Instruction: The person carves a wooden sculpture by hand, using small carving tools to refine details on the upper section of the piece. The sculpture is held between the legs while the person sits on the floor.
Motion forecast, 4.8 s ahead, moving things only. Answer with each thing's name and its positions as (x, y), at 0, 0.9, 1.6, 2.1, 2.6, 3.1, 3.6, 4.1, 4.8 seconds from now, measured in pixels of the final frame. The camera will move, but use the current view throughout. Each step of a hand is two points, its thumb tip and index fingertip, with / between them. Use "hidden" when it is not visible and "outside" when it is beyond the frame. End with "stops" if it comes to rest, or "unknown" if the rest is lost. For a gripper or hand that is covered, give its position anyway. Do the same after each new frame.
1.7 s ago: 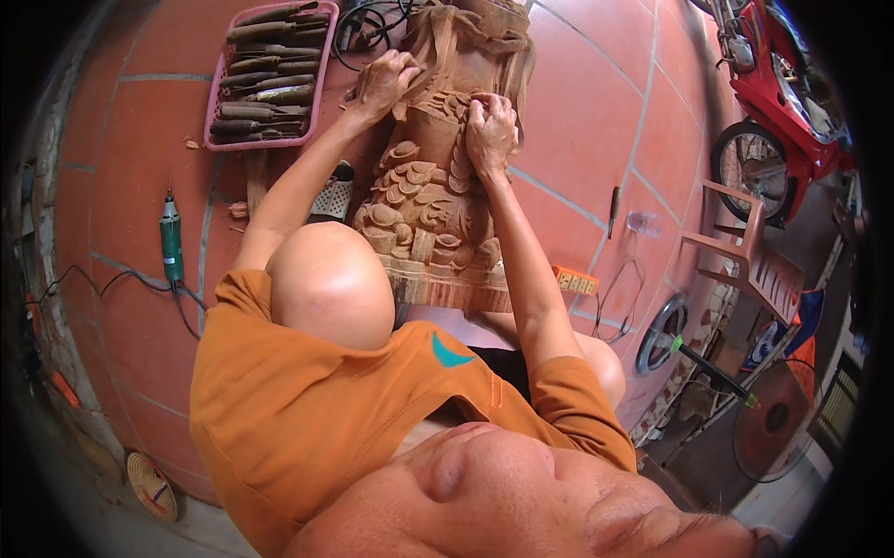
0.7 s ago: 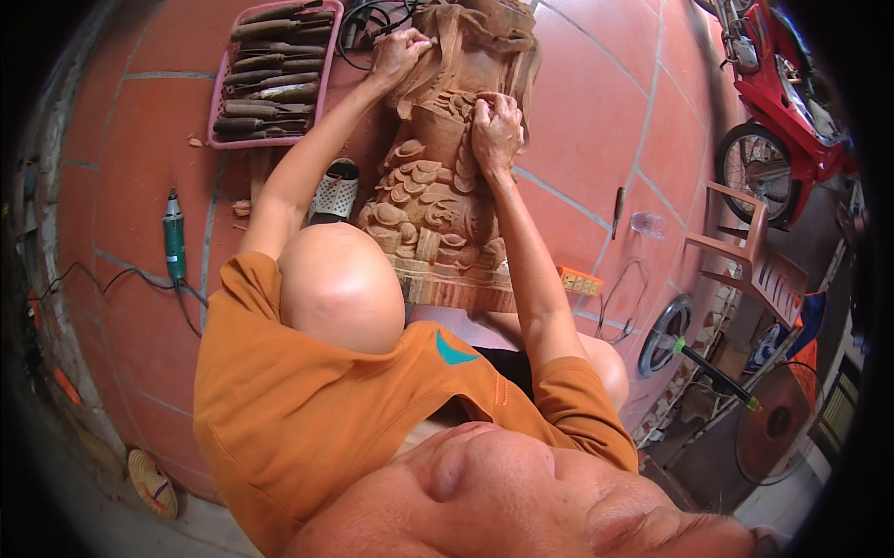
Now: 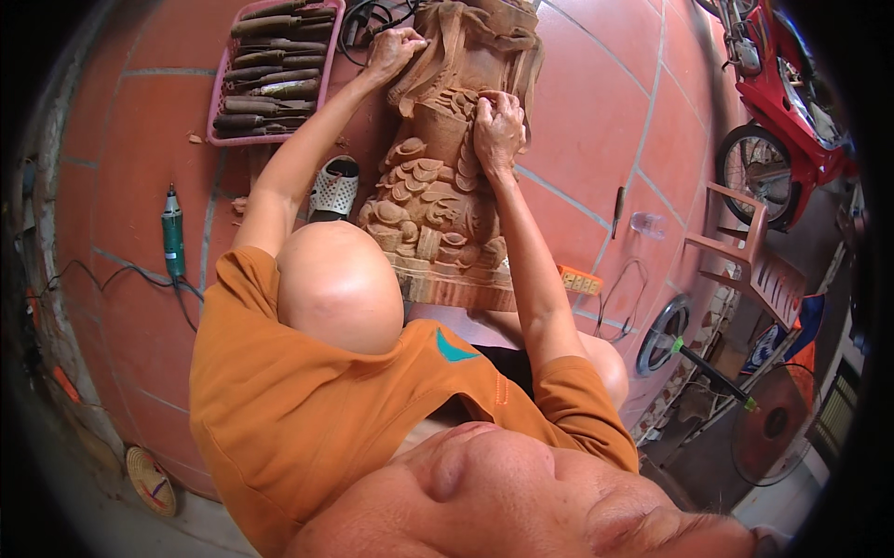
small wood-handled carving chisel: (397, 53) (403, 45) (401, 48) (373, 86) (392, 77) (398, 57) (371, 85) (394, 68) (377, 90)
left hand: (425, 43)/(420, 41) (432, 35)/(428, 29) (432, 37)/(428, 33) (406, 72)/(409, 69) (423, 67)/(428, 63) (429, 50)/(434, 46) (404, 82)/(407, 77) (425, 66)/(428, 61) (410, 85)/(415, 80)

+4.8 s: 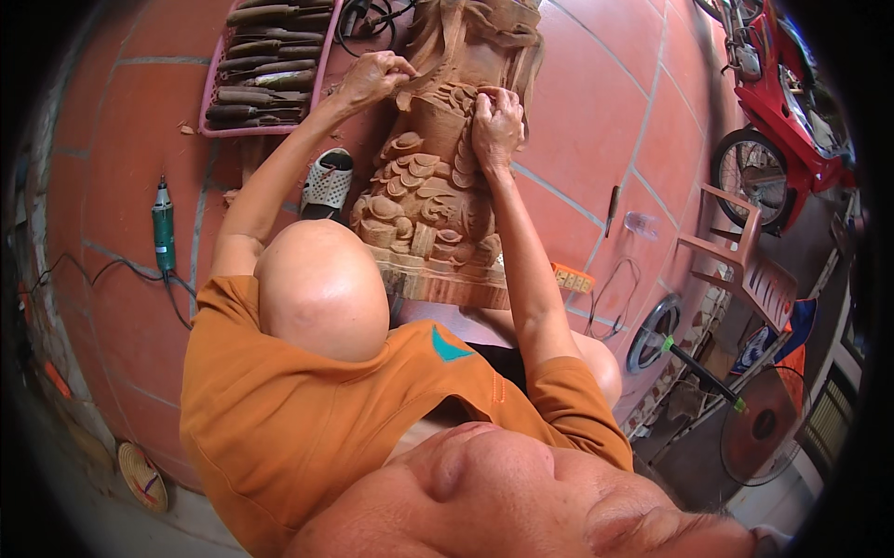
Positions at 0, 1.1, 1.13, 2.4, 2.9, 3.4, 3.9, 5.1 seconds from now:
small wood-handled carving chisel: (374, 81) (379, 78) (373, 82) (371, 78) (386, 59) (374, 65) (360, 85) (388, 55)
left hand: (408, 77)/(413, 72) (414, 70)/(420, 65) (407, 76)/(414, 71) (405, 75)/(405, 71) (420, 51)/(417, 43) (404, 59)/(403, 52) (388, 83)/(387, 76) (421, 50)/(418, 41)

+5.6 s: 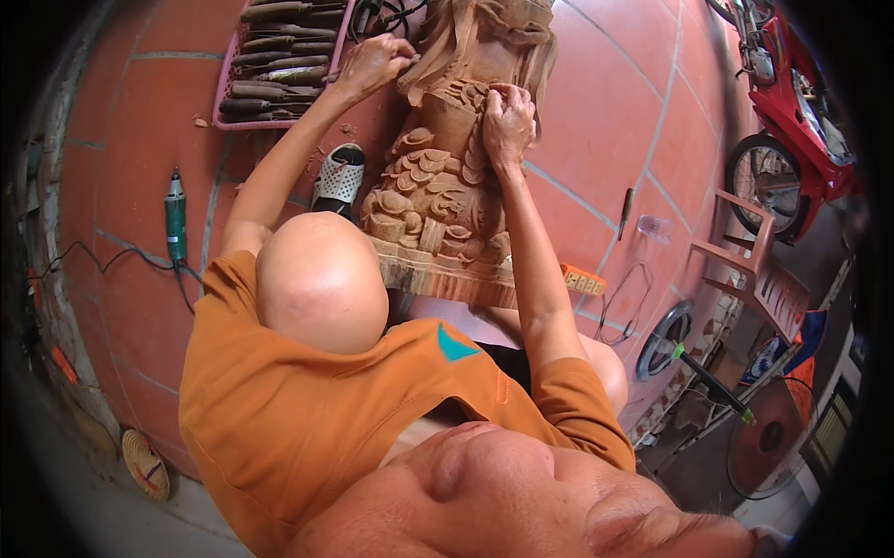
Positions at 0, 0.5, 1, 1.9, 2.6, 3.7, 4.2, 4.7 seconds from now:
small wood-handled carving chisel: (379, 66) (368, 78) (382, 71) (374, 68) (388, 60) (376, 85) (398, 57) (361, 81)
left hand: (406, 60)/(410, 54) (397, 83)/(402, 79) (418, 68)/(419, 66) (410, 69)/(413, 63) (422, 59)/(423, 52) (401, 82)/(402, 79) (428, 56)/(428, 48) (392, 69)/(392, 63)

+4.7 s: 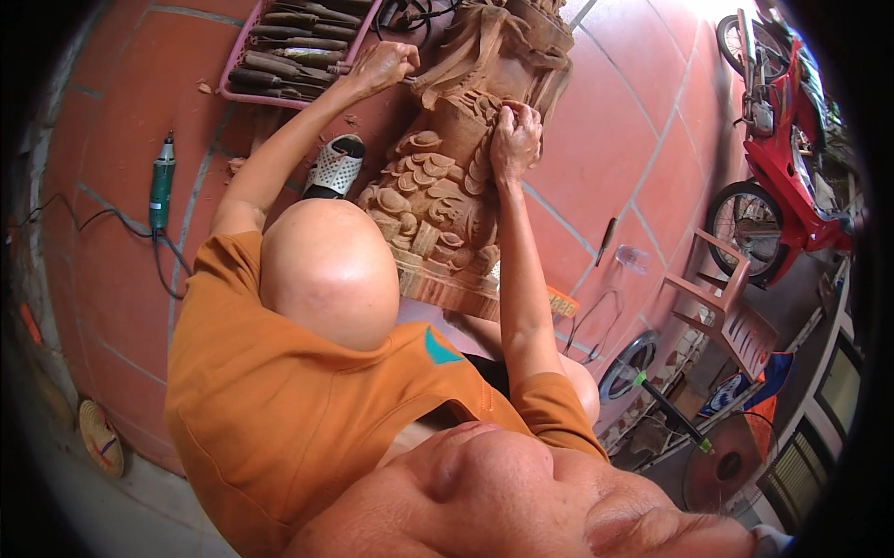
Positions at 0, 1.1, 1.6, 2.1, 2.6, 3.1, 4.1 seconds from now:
small wood-handled carving chisel: (377, 74) (398, 76) (407, 61) (374, 79) (376, 88) (403, 76) (376, 91)
left hand: (410, 68)/(412, 62) (430, 79)/(430, 71) (438, 62)/(436, 57) (406, 77)/(406, 71) (407, 89)/(408, 83) (435, 78)/(435, 70) (398, 91)/(405, 86)

